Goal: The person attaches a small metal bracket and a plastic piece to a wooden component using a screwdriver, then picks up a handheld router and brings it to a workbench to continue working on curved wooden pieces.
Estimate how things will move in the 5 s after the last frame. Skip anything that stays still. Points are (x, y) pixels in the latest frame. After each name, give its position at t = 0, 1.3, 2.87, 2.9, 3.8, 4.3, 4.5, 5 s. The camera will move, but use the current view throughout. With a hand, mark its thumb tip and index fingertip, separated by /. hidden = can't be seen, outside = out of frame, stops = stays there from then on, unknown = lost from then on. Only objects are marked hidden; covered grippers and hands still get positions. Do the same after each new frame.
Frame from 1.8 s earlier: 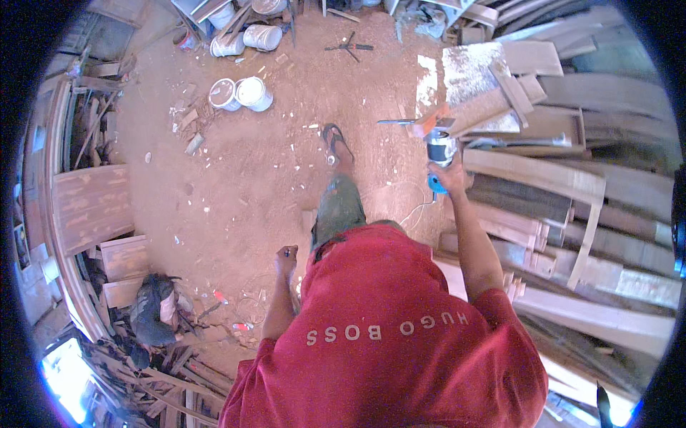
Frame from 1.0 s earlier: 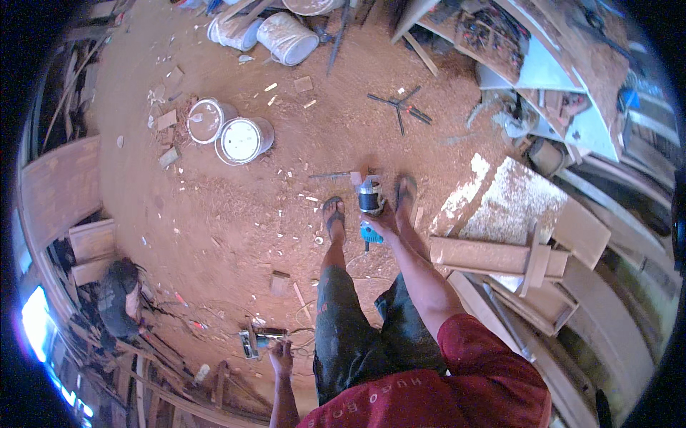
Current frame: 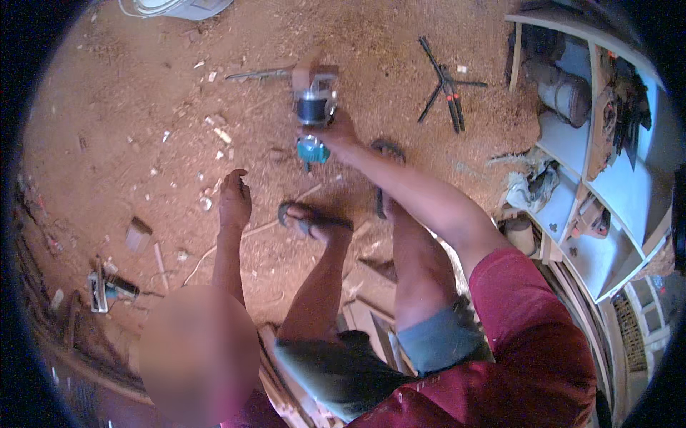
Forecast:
teal and silver trim router with wooden fence: (312, 113) (293, 110) (226, 223) (227, 224) (252, 222) (253, 225) (252, 228) (262, 215)
black Y-shaped socket wrench: (443, 82) (442, 71) (394, 94) (394, 96) (366, 178) (356, 178) (353, 180) (360, 171)
left hand: (241, 187)/(243, 172) (309, 105)/(304, 95) (211, 232)/(200, 206) (211, 232)/(199, 207) (240, 229)/(215, 197) (250, 228)/(225, 200) (252, 229)/(225, 204) (258, 211)/(233, 186)
right hand: (302, 130)/(313, 115) (438, 76)/(448, 66) (388, 93)/(372, 82) (389, 93)/(372, 83) (358, 176)/(350, 174) (349, 174)/(344, 175) (344, 173)/(344, 180) (352, 169)/(344, 175)

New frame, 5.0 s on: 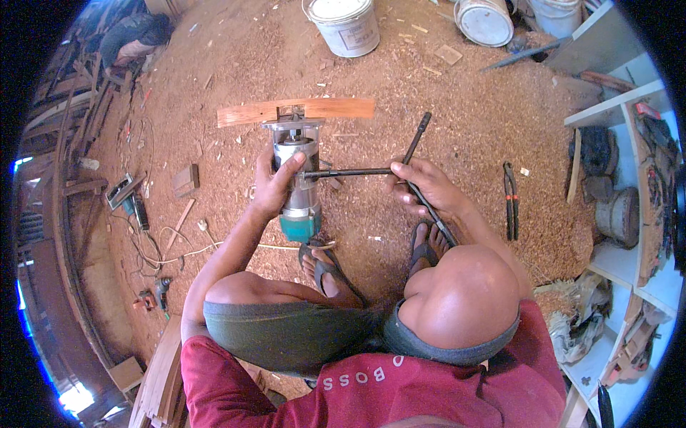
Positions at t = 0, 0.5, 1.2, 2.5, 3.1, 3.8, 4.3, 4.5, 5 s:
teal and silver trim router with wooden fence: (298, 173) (297, 172) (304, 175) (314, 172) (314, 168) (307, 164) (303, 171) (293, 172) (280, 172)
black Y-shaped socket wrench: (401, 171) (401, 170) (415, 165) (413, 174) (411, 180) (466, 162) (403, 173) (390, 180) (381, 185)
left hand: (299, 155)/(295, 138) (301, 153)/(296, 139) (296, 144)/(308, 151) (315, 147)/(312, 139) (311, 139)/(316, 140) (301, 141)/(307, 139) (289, 150)/(300, 135) (275, 160)/(290, 138) (257, 163)/(282, 142)
right hand: (395, 166)/(386, 178) (394, 161)/(391, 176) (412, 177)/(408, 163) (408, 177)/(400, 167) (407, 185)/(402, 176) (464, 158)/(462, 162) (398, 181)/(396, 172) (394, 193)/(383, 180) (379, 200)/(364, 185)

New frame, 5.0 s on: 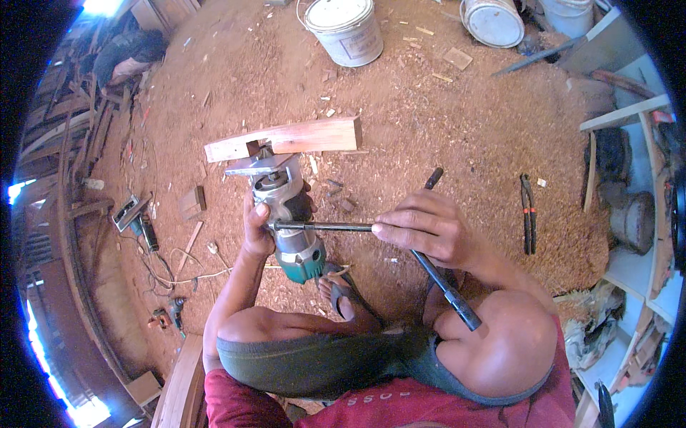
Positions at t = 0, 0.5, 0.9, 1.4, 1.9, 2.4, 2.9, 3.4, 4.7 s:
black Y-shaped socket wrench: (399, 228) (398, 226) (396, 214) (411, 214) (400, 223) (398, 222) (392, 210) (393, 203) (404, 210)
left hand: (261, 208)/(286, 175) (264, 197)/(289, 174) (268, 197)/(285, 173) (263, 202)/(277, 171) (264, 200)/(279, 169) (264, 197)/(282, 171) (265, 190)/(266, 163) (266, 186)/(275, 166) (286, 193)/(294, 177)
right hand: (397, 243)/(381, 230) (396, 240)/(378, 231) (384, 219)/(380, 211) (401, 222)/(401, 211) (391, 236)/(386, 224) (395, 235)/(381, 228) (380, 212)/(377, 213) (387, 213)/(383, 204) (383, 219)/(364, 214)

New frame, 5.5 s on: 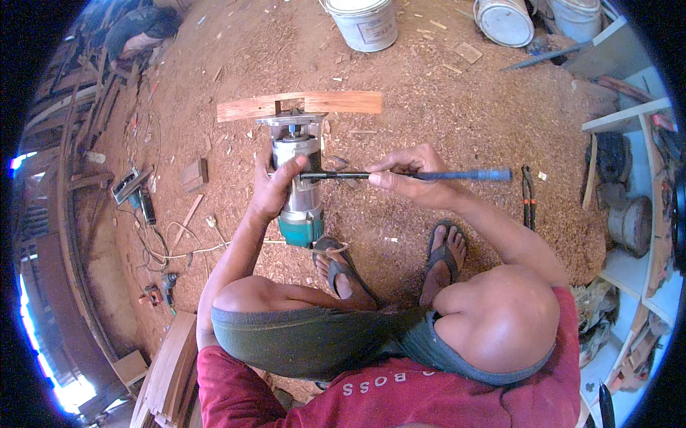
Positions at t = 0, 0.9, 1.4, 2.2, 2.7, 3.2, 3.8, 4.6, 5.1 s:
teal and silver trim router with wooden fence: (299, 177) (305, 175) (305, 176) (299, 176) (301, 176) (303, 176) (303, 174) (301, 174) (199, 258)
black Y-shaped socket wrench: (409, 175) (405, 184) (412, 182) (402, 188) (406, 190) (409, 191) (409, 189) (464, 172) (493, 174)
left hand: (302, 159)/(298, 138) (294, 153)/(299, 139) (305, 157)/(304, 138) (300, 168)/(295, 141) (303, 168)/(297, 141) (307, 169)/(297, 140) (308, 168)/(299, 141) (295, 158)/(288, 150) (176, 246)/(195, 242)
right hand: (374, 179)/(369, 173) (380, 190)/(374, 175) (386, 194)/(376, 182) (374, 193)/(372, 180) (374, 191)/(371, 186) (375, 190)/(372, 188) (374, 185)/(372, 188) (448, 160)/(452, 172) (422, 261)/(420, 244)

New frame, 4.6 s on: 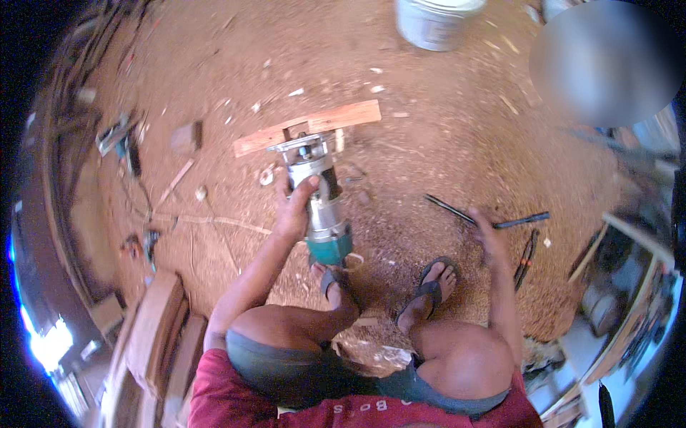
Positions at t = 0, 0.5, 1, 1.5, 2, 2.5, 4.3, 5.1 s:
teal and silver trim router with wooden fence: (318, 195) (202, 291) hidden hidden hidden hidden hidden hidden
black Y-shaped socket wrench: (482, 225) (507, 230) (507, 230) hidden hidden hidden hidden hidden
left hand: (316, 177)/(307, 157) (174, 275)/(193, 264) unknown
right hand: (473, 210)/(470, 215) (430, 355)/(430, 332) unknown

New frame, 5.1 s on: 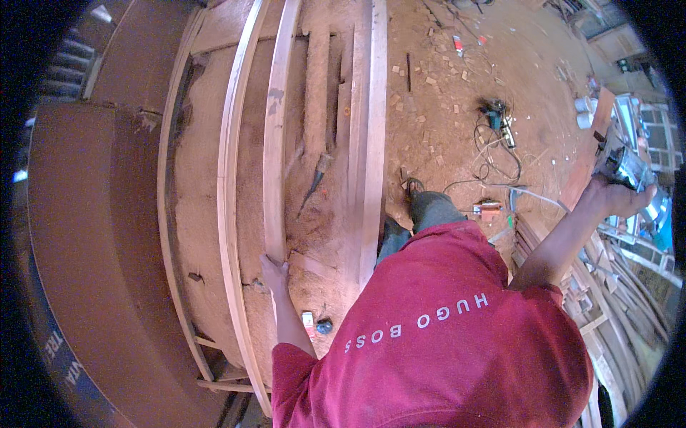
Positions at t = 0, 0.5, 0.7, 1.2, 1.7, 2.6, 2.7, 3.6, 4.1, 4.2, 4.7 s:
teal and silver trim router with wooden fence: (628, 171) (630, 148) (630, 124) (607, 81) (613, 95) (599, 59) (600, 56) (593, 44) hidden hidden hidden
long pale wooden strip: (377, 98) (377, 98) (377, 98) (391, 28) (372, 22) (374, 31) (380, 17) (311, 32) (231, 93) (227, 117) (232, 153)
left hand: (287, 265)/(268, 256) (287, 254)/(267, 248) (292, 244)/(273, 245) (391, 69)/(361, 57) (370, 64)/(352, 55) (381, 156)/(353, 147) (385, 134)/(358, 125) (326, 177)/(305, 179) (242, 196)/(219, 193) (242, 200)/(220, 193) (246, 194)/(233, 193)
right hand: (650, 184)/(645, 155) (651, 158)/(645, 137) (649, 129)/(643, 117) (617, 78)/(610, 76) (624, 92)/(618, 95) (614, 58)/(607, 58) (612, 54)/(606, 55) (604, 36)/(595, 39) unknown

